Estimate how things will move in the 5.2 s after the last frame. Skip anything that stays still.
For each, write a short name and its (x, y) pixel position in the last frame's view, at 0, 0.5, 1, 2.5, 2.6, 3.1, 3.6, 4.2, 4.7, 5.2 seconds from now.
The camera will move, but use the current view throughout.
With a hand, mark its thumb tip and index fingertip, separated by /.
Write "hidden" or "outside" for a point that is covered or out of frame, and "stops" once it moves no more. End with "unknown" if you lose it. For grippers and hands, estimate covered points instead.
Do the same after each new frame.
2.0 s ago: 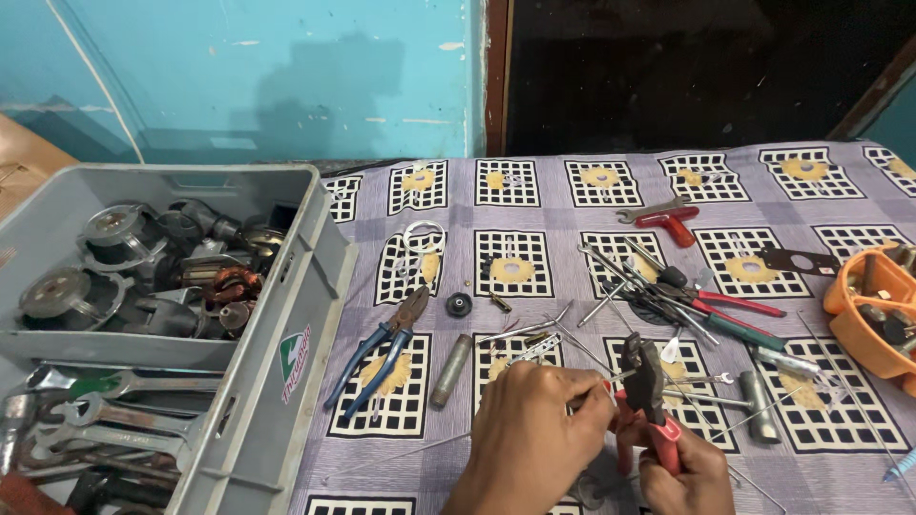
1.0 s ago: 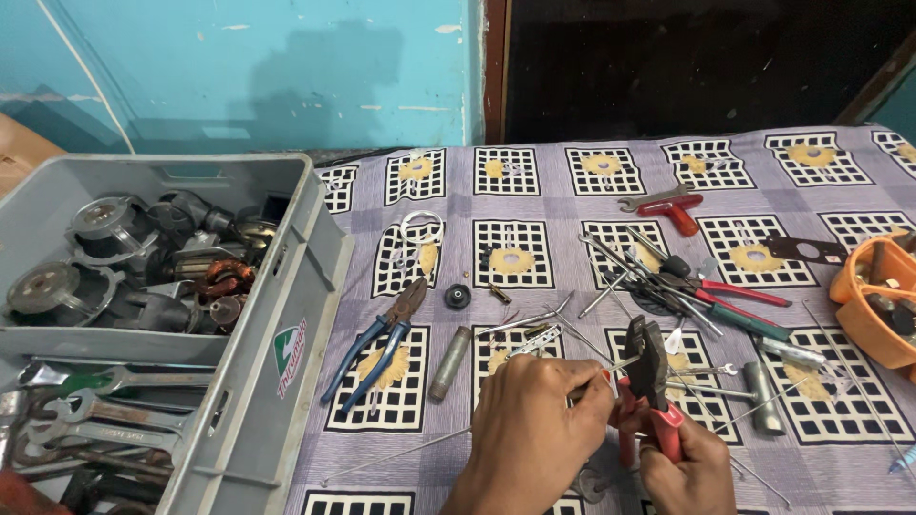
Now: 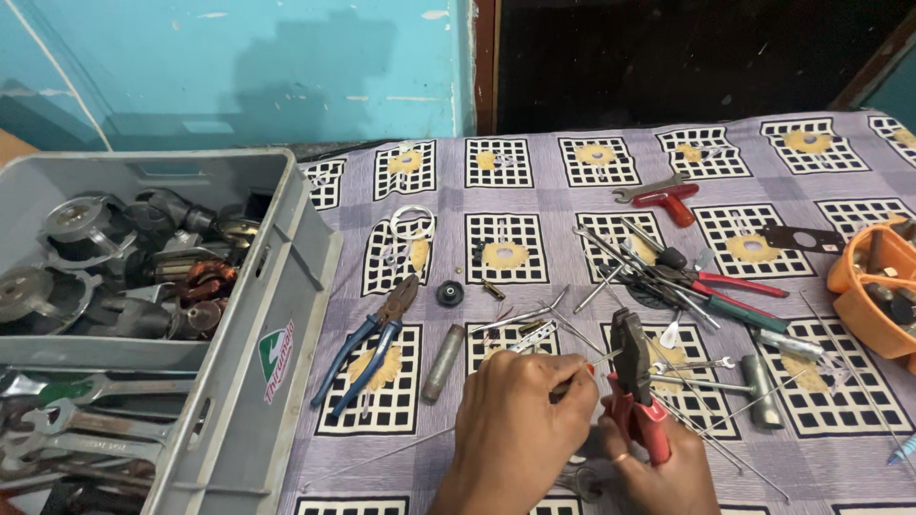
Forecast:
large red-handled combination pliers: (635, 386) (639, 383) (635, 374) (579, 318) (577, 317) (570, 323) (573, 320) (527, 327) (510, 303) (503, 285)
long thin metal spoke: (455, 428) (464, 399) (466, 366) (439, 326) (434, 336) (432, 326) (444, 327) (428, 345) (424, 344) (429, 337)
left hand: (588, 369)/(585, 372) (597, 356)/(598, 360) (588, 330)/(583, 344) (521, 290)/(530, 285) (517, 298)/(519, 295) (458, 300)/(460, 322) (562, 357)/(521, 327) (553, 307)/(563, 331) (545, 286)/(540, 308) (541, 285)/(531, 294)
right hand: (606, 431)/(618, 387) (592, 450)/(598, 413) (585, 436)/(615, 376) (548, 388)/(558, 377) (562, 379)/(576, 371) (575, 390)/(592, 382) (572, 386)/(574, 375) (544, 387)/(555, 351) (531, 366)/(555, 341) (532, 347)/(551, 333)

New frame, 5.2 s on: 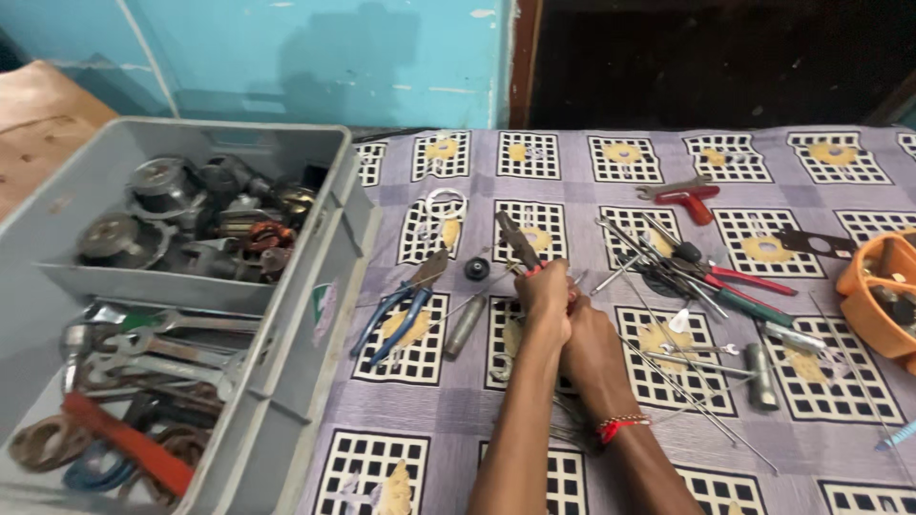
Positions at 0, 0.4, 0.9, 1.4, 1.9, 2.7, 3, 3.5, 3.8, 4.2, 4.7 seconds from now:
large red-handled combination pliers: (531, 263) (528, 265) (542, 260) (546, 270) (570, 276) (583, 268) (586, 270) (592, 270) (587, 270) stops
long thin metal spoke: (461, 306) (458, 311) (457, 313) (458, 317) (468, 305) (429, 261) (444, 266) (452, 254) (437, 256) (428, 256) (425, 258)
left hand: (566, 266)/(556, 273) (560, 268)/(549, 271) (562, 259)/(558, 266) (569, 271)/(564, 282) (602, 272)/(595, 299) (539, 237)/(547, 222) (541, 248)/(560, 218) (552, 227)/(569, 209) (541, 232)/(562, 212) (534, 231)/(558, 214) (541, 233)/(557, 218)
right hand: (555, 320)/(573, 310) (560, 319)/(574, 313) (564, 317)/(578, 305) (561, 330)/(576, 319) (576, 336)/(601, 318) (596, 344)/(570, 324) (594, 354)/(564, 303) (601, 355)/(569, 298) stops

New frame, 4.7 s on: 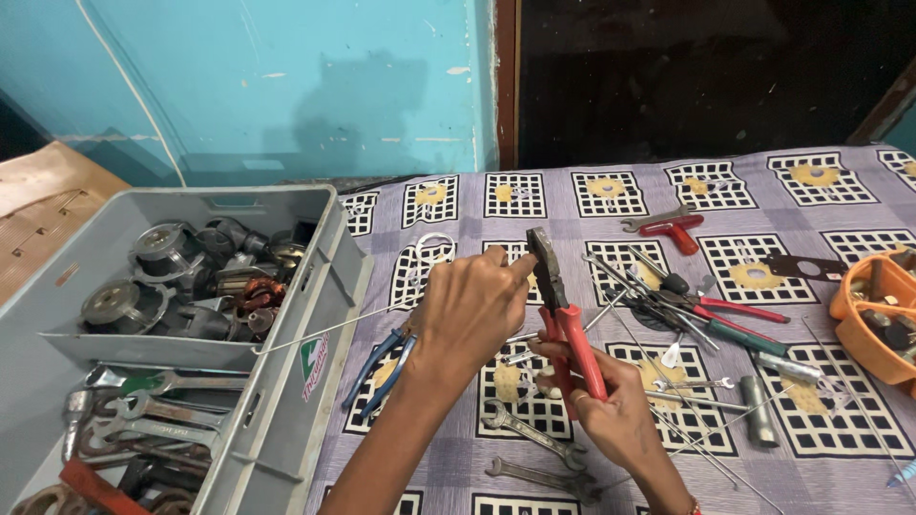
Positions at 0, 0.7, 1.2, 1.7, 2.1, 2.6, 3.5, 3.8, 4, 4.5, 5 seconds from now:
large red-handled combination pliers: (561, 310) (564, 318) (533, 320) (549, 319) (557, 317) (539, 320) (555, 314) (580, 314) (579, 313) (587, 310) (580, 321)
long thin metal spoke: (401, 305) (434, 309) (452, 347) (455, 343) (460, 344) (459, 343) (454, 348) (442, 311) (452, 315) (441, 320) (393, 344)
left hand: (515, 275)/(530, 259) (617, 331)/(591, 341) (555, 298)/(570, 320) (572, 296)/(584, 302) (590, 296)/(593, 316) (570, 299)/(560, 323) (592, 305)/(584, 326) (621, 342)/(606, 359) (536, 300)/(532, 302) (510, 292)/(518, 285) (430, 331)/(439, 325)
right hand: (588, 403)/(545, 341) (562, 361)/(579, 330) (546, 373)/(587, 336) (587, 365)/(601, 318) (579, 364)/(591, 345) (563, 369)/(584, 351) (575, 360)/(593, 334) (593, 366)/(617, 343) (604, 363)/(618, 346) (608, 359)/(625, 345) (614, 369)/(624, 327)

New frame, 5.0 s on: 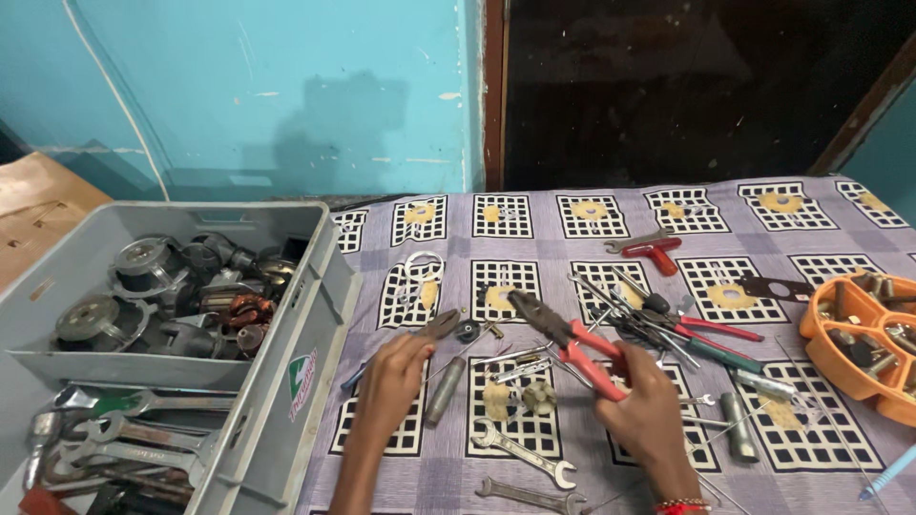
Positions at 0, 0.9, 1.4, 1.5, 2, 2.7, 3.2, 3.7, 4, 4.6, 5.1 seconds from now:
large red-handled combination pliers: (570, 340) (562, 368) (554, 369) (552, 373) (542, 374) (530, 369) (526, 374) (527, 375) (525, 379) (520, 383) (518, 387)
long thin metal spoke: (386, 365) (428, 373) (427, 382) (422, 385) (412, 389) (403, 383) (413, 386) (406, 394) (402, 400) (391, 412) (390, 417)
left hand: (423, 351)/(432, 346) (495, 358)/(512, 347) (496, 348)/(504, 345) (496, 352)/(502, 349) (472, 363)/(491, 349) (468, 349)/(483, 344) (485, 347)/(484, 338) (478, 347)/(480, 330) (474, 346)/(476, 334) (473, 353)/(476, 350) (470, 357)/(473, 349)
right hand: (604, 387)/(612, 347) (584, 403)/(598, 360) (574, 404)/(587, 389) (575, 408)/(588, 393) (560, 410)/(573, 381) (562, 412)/(569, 376) (554, 438)/(519, 374) (562, 457)/(515, 386) (557, 453)/(513, 402) (559, 449)/(510, 399) (561, 448)/(514, 412)

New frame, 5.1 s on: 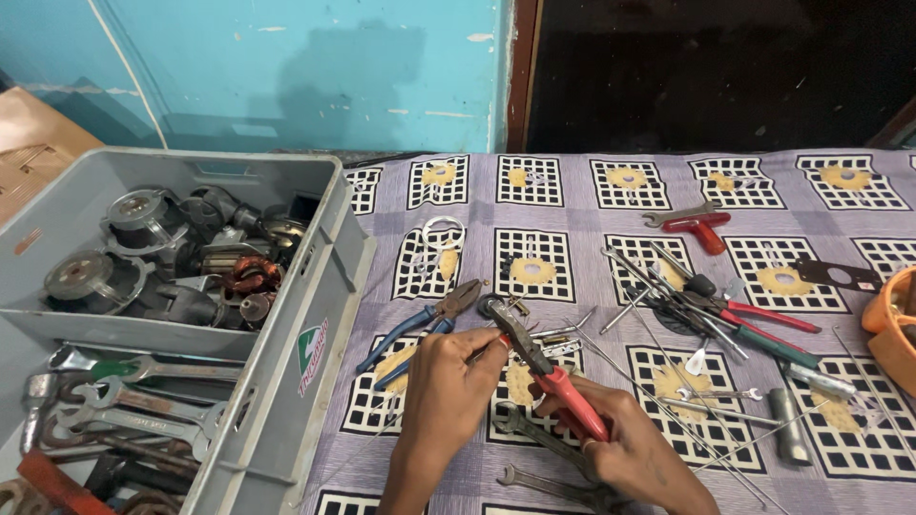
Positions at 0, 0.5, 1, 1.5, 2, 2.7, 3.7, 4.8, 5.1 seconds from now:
large red-handled combination pliers: (547, 372) (545, 376) (544, 375) (546, 375) (566, 358) (574, 358) (588, 344) (584, 300) (584, 295)
long thin metal spoke: (408, 403) (407, 408) (406, 408) (409, 406) (429, 384) (441, 363) (465, 304) (466, 261) (466, 260)
left hand: (501, 342)/(504, 332) (499, 343)/(498, 331) (502, 338)/(496, 324) (502, 339)/(503, 333) (527, 327)/(526, 317) (529, 324)/(544, 309) (620, 339)/(621, 354) (609, 299)/(599, 316) (608, 293)/(589, 306)
right hand: (593, 443)/(540, 399) (591, 442)/(536, 387) (591, 444)/(536, 388) (593, 449)/(537, 383) (598, 422)/(567, 397) (602, 420)/(574, 391) (576, 392)/(585, 375) (575, 357)/(576, 365) (577, 356)/(578, 368)

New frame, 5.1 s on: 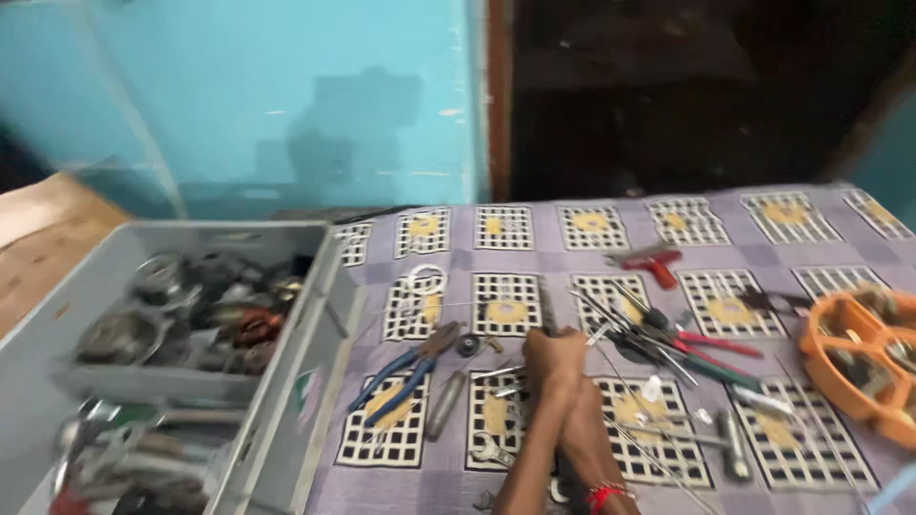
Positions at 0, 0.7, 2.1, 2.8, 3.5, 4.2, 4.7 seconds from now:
large red-handled combination pliers: (551, 332) (559, 346) (544, 386) (553, 388) (561, 369) (561, 382) (552, 384)
long thin metal spoke: (447, 305) (425, 342) (407, 404) (405, 405) (412, 401) (413, 418) (414, 416)
left hand: (569, 329)/(555, 342) (502, 335)/(497, 331) (470, 359)/(475, 345) (473, 354)/(475, 350) stops
right hand: (548, 388)/(552, 400) (560, 393)/(574, 373) (580, 466)/(540, 397) (581, 463)/(560, 405) (580, 426)/(576, 382) (583, 441)/(558, 391) (581, 442)/(551, 393)

